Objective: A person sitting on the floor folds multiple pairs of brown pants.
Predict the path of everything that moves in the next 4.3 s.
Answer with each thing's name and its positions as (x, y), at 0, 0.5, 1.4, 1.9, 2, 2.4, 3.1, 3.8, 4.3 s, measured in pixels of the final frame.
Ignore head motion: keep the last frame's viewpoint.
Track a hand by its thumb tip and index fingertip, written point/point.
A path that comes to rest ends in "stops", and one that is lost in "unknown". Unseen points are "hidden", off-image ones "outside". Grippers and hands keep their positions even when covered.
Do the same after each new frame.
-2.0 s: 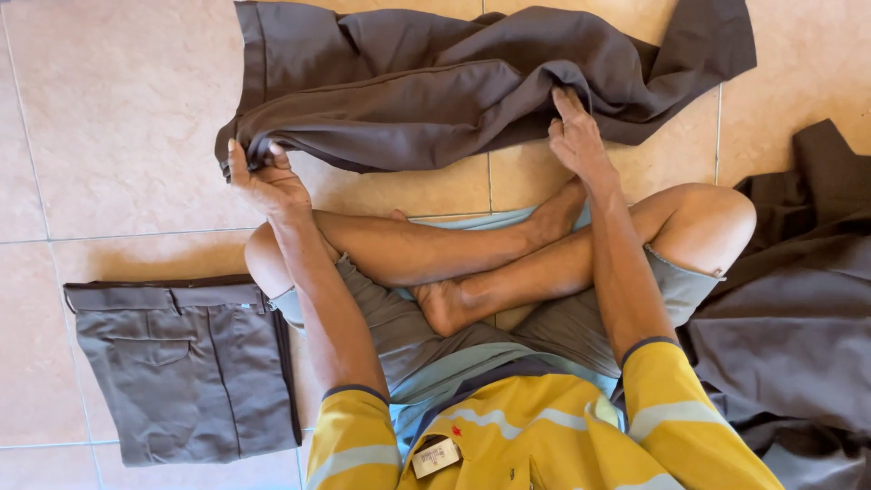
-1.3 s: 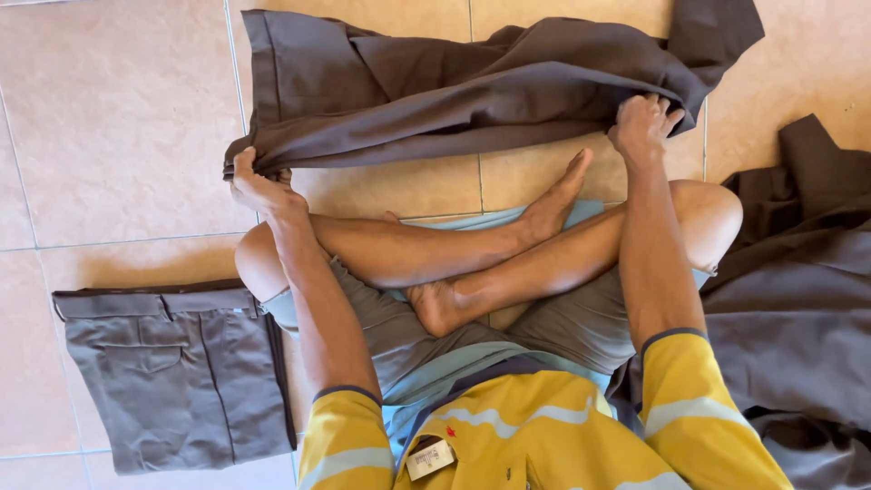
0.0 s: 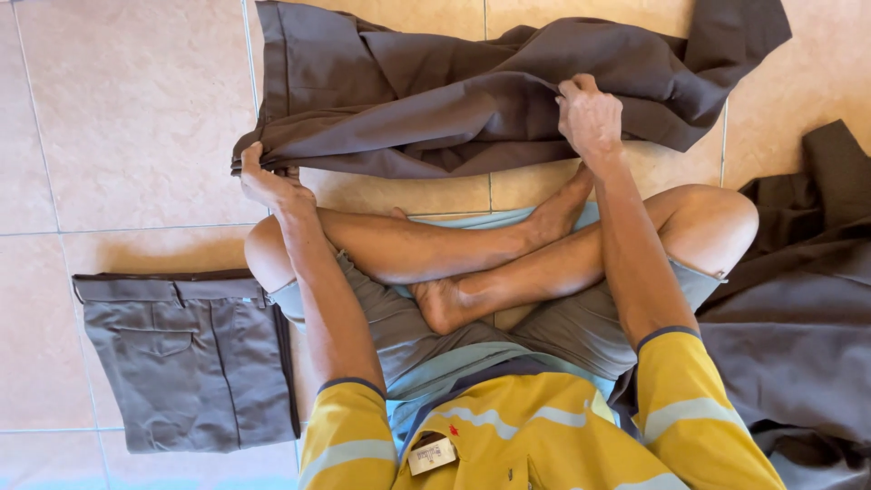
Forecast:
brown pants: (497, 95) (499, 82) (487, 98) (482, 99) (485, 101) (483, 86) (489, 79) (484, 77) (412, 62)
left hand: (248, 149)/(256, 153) (259, 144)/(260, 140) (220, 143)/(230, 140) (213, 150)/(225, 146) (213, 149)/(225, 144) (216, 143)/(225, 142) (228, 137)/(228, 152) (512, 134)/(509, 93) (287, 95)/(284, 57)

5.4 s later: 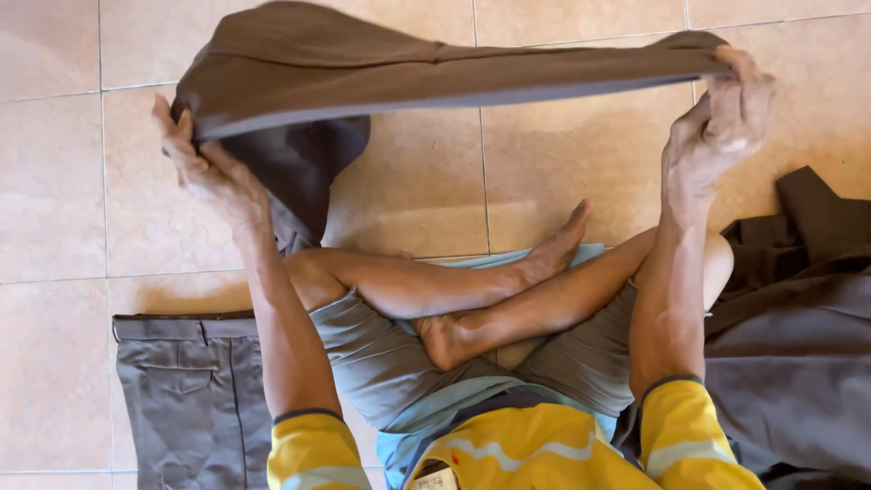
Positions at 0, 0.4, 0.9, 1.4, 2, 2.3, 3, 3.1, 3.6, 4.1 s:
brown pants: (367, 84) (419, 140) (408, 156) (400, 166) stops
left hand: (212, 150)/(191, 107) (319, 209)/(323, 198) (378, 223)/(368, 212) (333, 183)/(311, 178) (311, 189)/(307, 192) (372, 183)/(351, 157) (372, 173)/(354, 157) (373, 173)/(355, 156) (380, 175)/(362, 159) (412, 195)/(371, 161)
right hand: (713, 88)/(692, 83) (560, 182)/(554, 174) (564, 163)/(593, 151) (569, 154)/(573, 159) (586, 157)/(601, 166) (573, 178)/(590, 183) (567, 180)/(586, 178) (575, 180)/(584, 188) (591, 162)/(598, 178) (489, 206)/(496, 158)

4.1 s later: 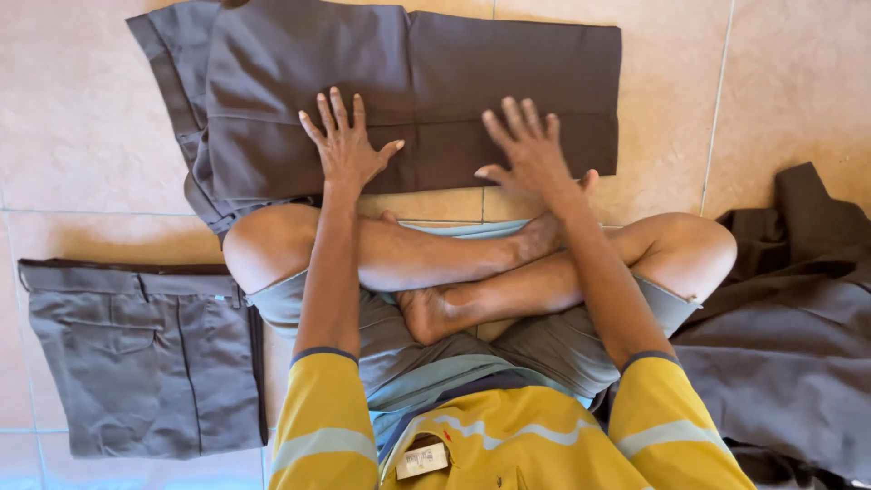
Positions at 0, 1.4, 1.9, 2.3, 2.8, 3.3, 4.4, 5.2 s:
brown pants: (395, 106) (389, 106) (380, 104) (376, 110) (403, 117) (367, 113) (420, 98) (385, 101)
left hand: (399, 143)/(352, 97) (422, 163)/(391, 105) (425, 166)/(398, 106) (423, 167)/(398, 108) (423, 173)/(397, 112) (427, 173)/(401, 111) (401, 169)/(362, 115) (390, 165)/(357, 109)
right hand: (487, 164)/(500, 109) (604, 118)/(621, 110) (532, 122)/(533, 111) (568, 118)/(595, 108) (594, 123)/(607, 114) (473, 115)/(471, 98) (528, 127)/(542, 108) (567, 105)/(582, 108)

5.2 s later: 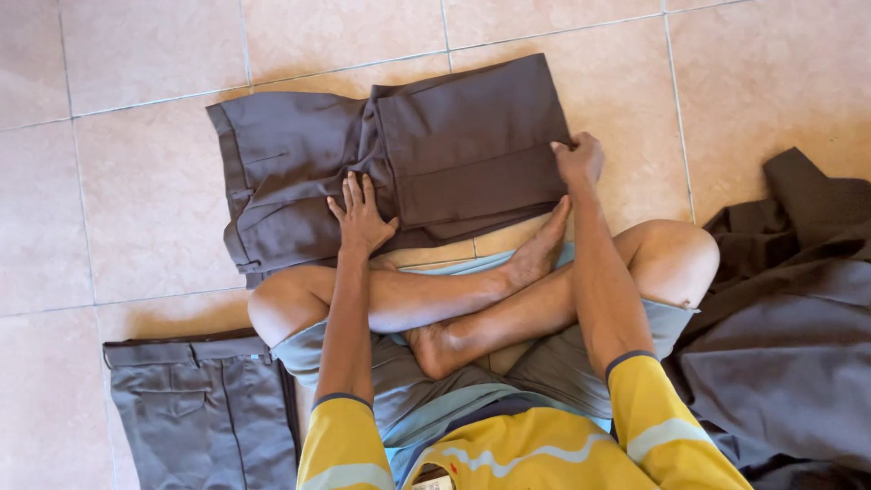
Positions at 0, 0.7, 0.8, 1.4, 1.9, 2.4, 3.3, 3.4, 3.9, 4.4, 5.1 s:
brown pants: (388, 163) (387, 153) (388, 150) (390, 146) (396, 153) (394, 153) (391, 149) (387, 148) (375, 129) (386, 137) (381, 152)
left hand: (398, 217)/(364, 174) (384, 186)/(359, 169) (400, 193)/(379, 177) (374, 206)/(356, 207) (411, 203)/(381, 187) (407, 201)/(394, 198) (367, 162)/(365, 162) (360, 137)/(357, 128) (384, 85)/(362, 74) (323, 128)/(287, 112) (374, 201)/(354, 181)
right hand: (555, 141)/(570, 141) (571, 129)/(572, 144) (572, 123)/(575, 132) (559, 150)/(575, 154) (565, 159)/(582, 163) (557, 135)/(574, 137) (552, 137)/(580, 105) (502, 156)/(520, 106) (431, 211)/(446, 158) (436, 210)/(452, 157) (446, 201)/(456, 155)

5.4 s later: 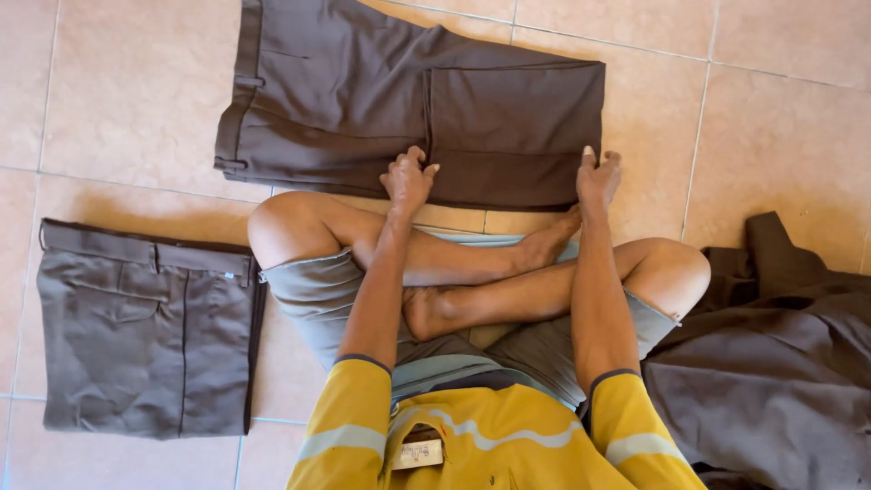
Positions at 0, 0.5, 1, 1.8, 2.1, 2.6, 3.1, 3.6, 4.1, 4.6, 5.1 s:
brown pants: (415, 116) (417, 117) (452, 125) (407, 113) (403, 114) (425, 128) (409, 106) (413, 114) (454, 122) stops
left hand: (437, 171)/(424, 165) (433, 168)/(421, 167) (622, 72)/(598, 82) (398, 145)/(391, 147) (397, 147)/(392, 148) (430, 183)/(422, 155) (452, 188)/(460, 182) (462, 192)/(464, 188) (454, 180)/(442, 150) (390, 164)/(350, 158) (397, 118)/(377, 105)
right hand: (584, 153)/(597, 157) (559, 159)/(558, 162) (545, 168)/(554, 152) (524, 220)/(531, 226) (590, 171)/(586, 182) (613, 151)/(618, 151) (453, 32)/(450, 18) (493, 166)/(496, 175) (491, 177)/(524, 145) (466, 191)/(501, 153) (497, 172)/(515, 152)

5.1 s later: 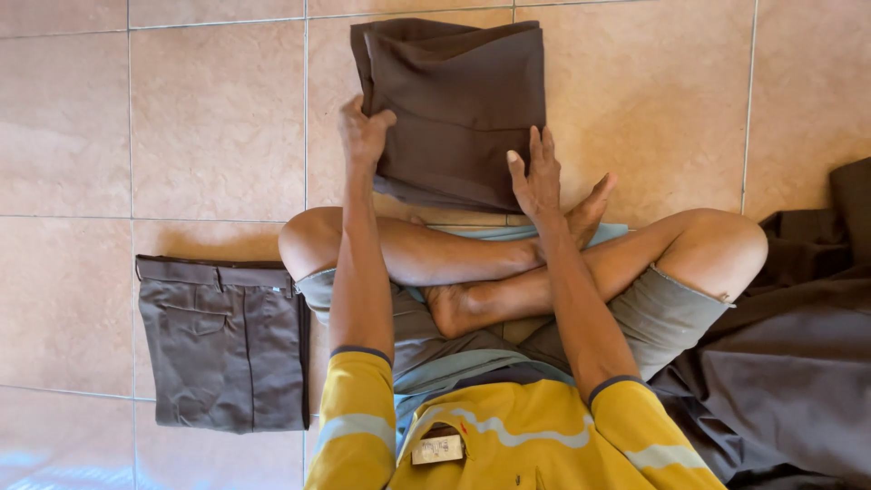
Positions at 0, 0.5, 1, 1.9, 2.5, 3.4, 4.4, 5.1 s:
brown pants: (456, 116) (449, 53) (480, 108) (514, 110) (525, 97) (540, 97) (493, 103) (492, 105)
left hand: (397, 118)/(378, 108) (510, 88)/(522, 76) (482, 196)/(480, 182) (450, 173)/(440, 177) (436, 162)/(426, 156) (449, 123)/(452, 128) (397, 147)/(391, 154) (400, 144)/(367, 141)
right hand: (509, 156)/(530, 131) (580, 144)/(561, 146) (518, 181)/(528, 184) (498, 194)/(526, 164) (488, 195)/(484, 175) (516, 210)/(512, 207) (559, 172)/(571, 163) (537, 186)/(554, 188)

